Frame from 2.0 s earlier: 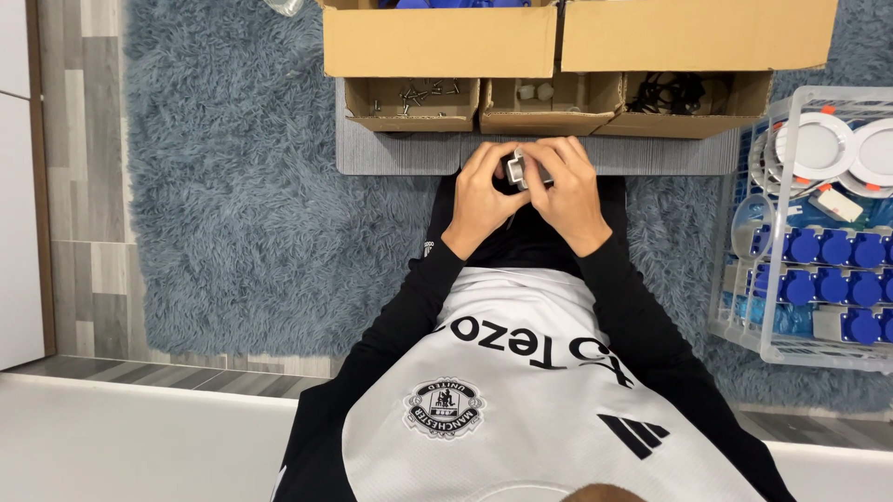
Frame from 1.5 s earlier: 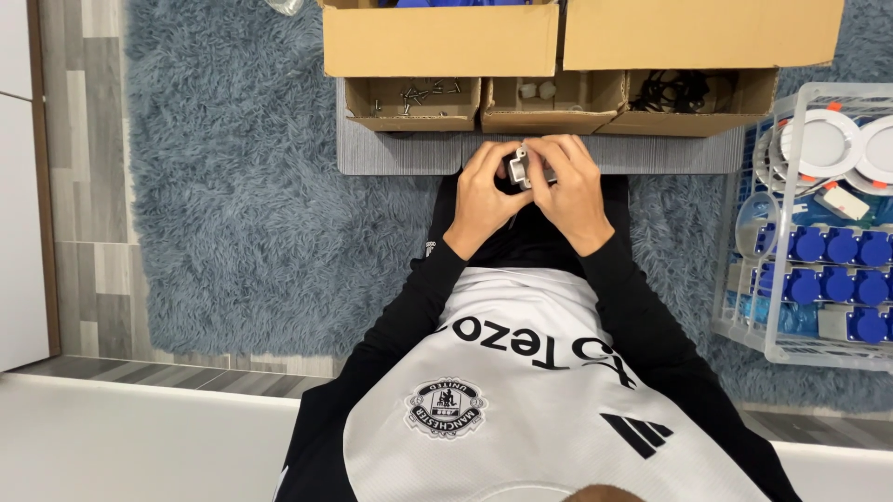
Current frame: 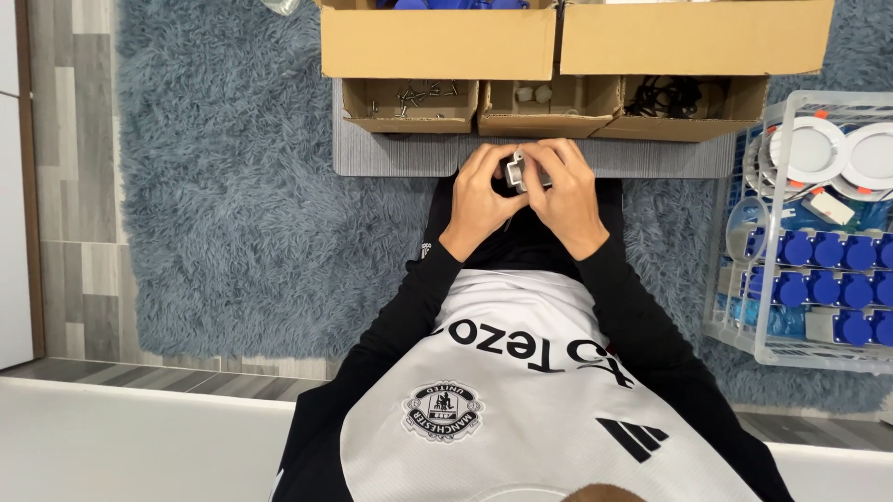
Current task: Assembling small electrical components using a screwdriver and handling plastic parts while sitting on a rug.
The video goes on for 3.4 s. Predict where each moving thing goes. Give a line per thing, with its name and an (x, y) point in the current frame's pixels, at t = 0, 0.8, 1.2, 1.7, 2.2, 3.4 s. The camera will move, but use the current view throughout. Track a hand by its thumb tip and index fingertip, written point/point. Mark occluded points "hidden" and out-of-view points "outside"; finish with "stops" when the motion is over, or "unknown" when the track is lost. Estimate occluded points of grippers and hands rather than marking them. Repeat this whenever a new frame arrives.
white plastic socket housing: (522, 172) (518, 175) (517, 177) (516, 200) (536, 208) (550, 216)
left hand: (540, 185)/(518, 149) (539, 188)/(519, 149) (537, 193)/(510, 154) (521, 216)/(515, 163) (529, 233)/(532, 162) (545, 245)/(552, 185)
right hand: (528, 155)/(521, 151) (524, 160)/(518, 155) (577, 156)/(569, 151) (564, 172)/(561, 160) (546, 204)/(551, 161) (558, 224)/(561, 172)

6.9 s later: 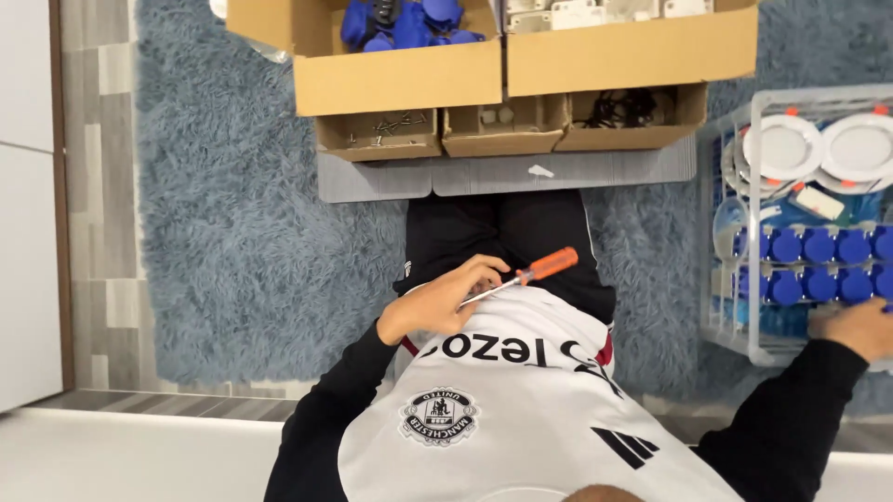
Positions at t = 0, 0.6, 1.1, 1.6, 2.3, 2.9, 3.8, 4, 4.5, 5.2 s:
white socket with blue lid: (830, 321) (823, 268) (510, 209) (509, 197) (510, 198) (506, 195) (509, 194) stops
left hand: (466, 307)/(494, 288) (479, 289)/(499, 284) (495, 217)/(504, 189) (498, 198)/(508, 180) (500, 199)/(511, 183) (528, 179)/(502, 177) (521, 184)/(502, 182) (526, 188)/(503, 181) (497, 190)/(518, 187) (546, 134)/(540, 136)
right hand: (822, 324)/(880, 307) (791, 271)/(854, 261) (503, 226)/(520, 196) (502, 213)/(519, 181) stops

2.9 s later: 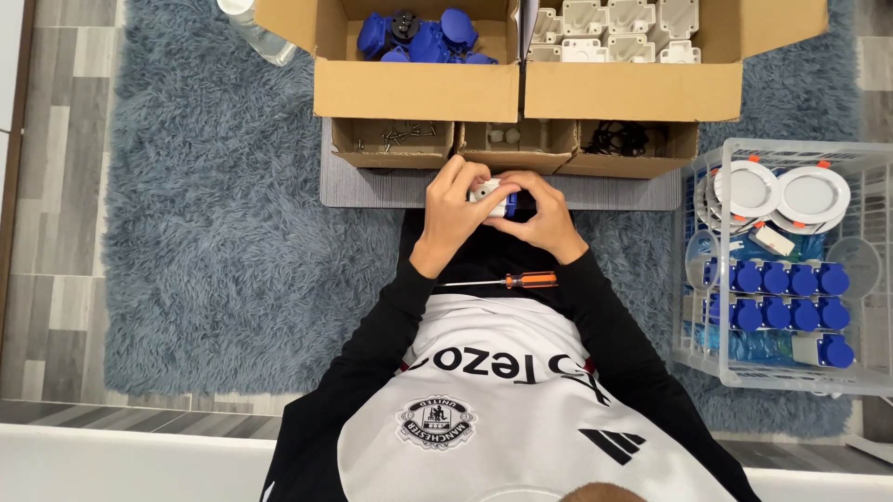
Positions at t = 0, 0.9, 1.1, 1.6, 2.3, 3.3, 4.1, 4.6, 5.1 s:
orange-handled screwdriver: (505, 282) (505, 282) (505, 282) (505, 282) (505, 282) (502, 279) (614, 233) stops
left hand: (514, 183)/(489, 181) (508, 188)/(489, 187) (513, 193)/(489, 186) (484, 195)/(505, 191) (532, 139)/(526, 141) (511, 207)/(510, 185) stops
right hand: (488, 215)/(504, 183) (490, 215)/(506, 182) (490, 214)/(506, 182) (491, 215)/(508, 183) (488, 217)/(508, 181) (528, 289)/(527, 271) (661, 239)/(660, 230) (659, 228)/(657, 220) (646, 225)/(640, 220)

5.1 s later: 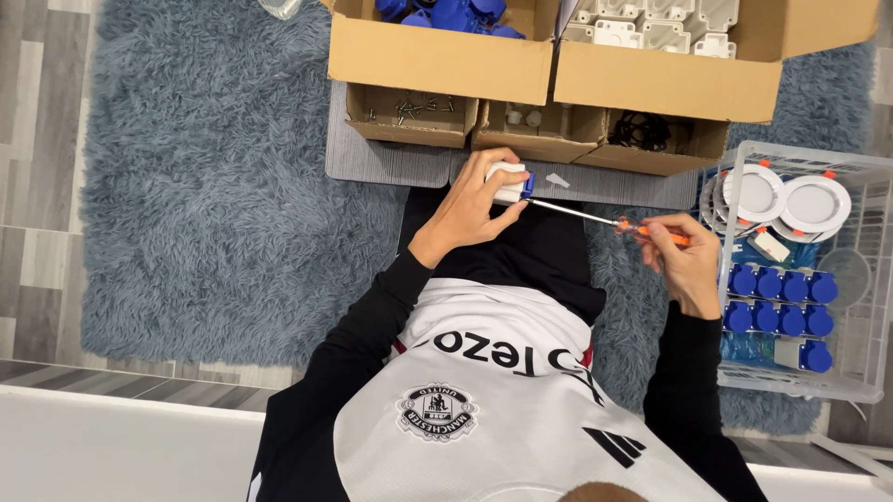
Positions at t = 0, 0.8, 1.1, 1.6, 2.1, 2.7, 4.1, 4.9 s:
right hand: (654, 225)/(649, 219) (644, 232)/(660, 215) (676, 212)/(649, 215) (661, 216)/(650, 205) (648, 228)/(663, 212) (647, 230)/(658, 208) (670, 215)/(651, 208) (654, 214)/(648, 207)

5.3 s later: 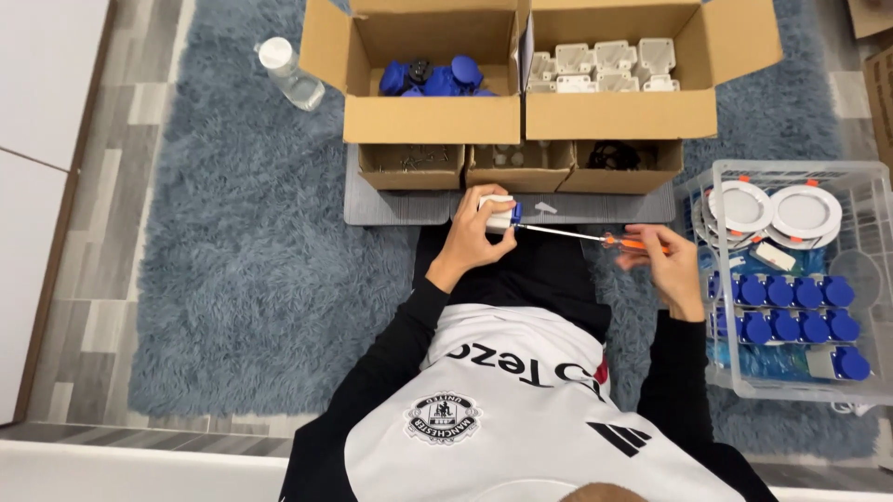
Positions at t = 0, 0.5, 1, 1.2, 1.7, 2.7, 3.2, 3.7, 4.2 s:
orange-handled screwdriver: (606, 240) (610, 236) (617, 243) (621, 243) (629, 242) (626, 235) (625, 238) (614, 241) (613, 239)
left hand: (514, 228)/(514, 204) (513, 226)/(514, 204) (518, 228)/(516, 202) (520, 226)/(517, 206) (479, 194)/(481, 189) (512, 229)/(510, 189) (502, 234)/(516, 207) (518, 226)/(516, 220) (518, 225)/(515, 220)
right hand: (646, 228)/(630, 228) (634, 245)/(643, 226) (649, 240)/(641, 235) (654, 245)/(647, 237) (669, 243)/(660, 237) (668, 247)/(663, 234) (673, 244)/(668, 235) (661, 238)/(650, 232) (661, 238)/(650, 231)

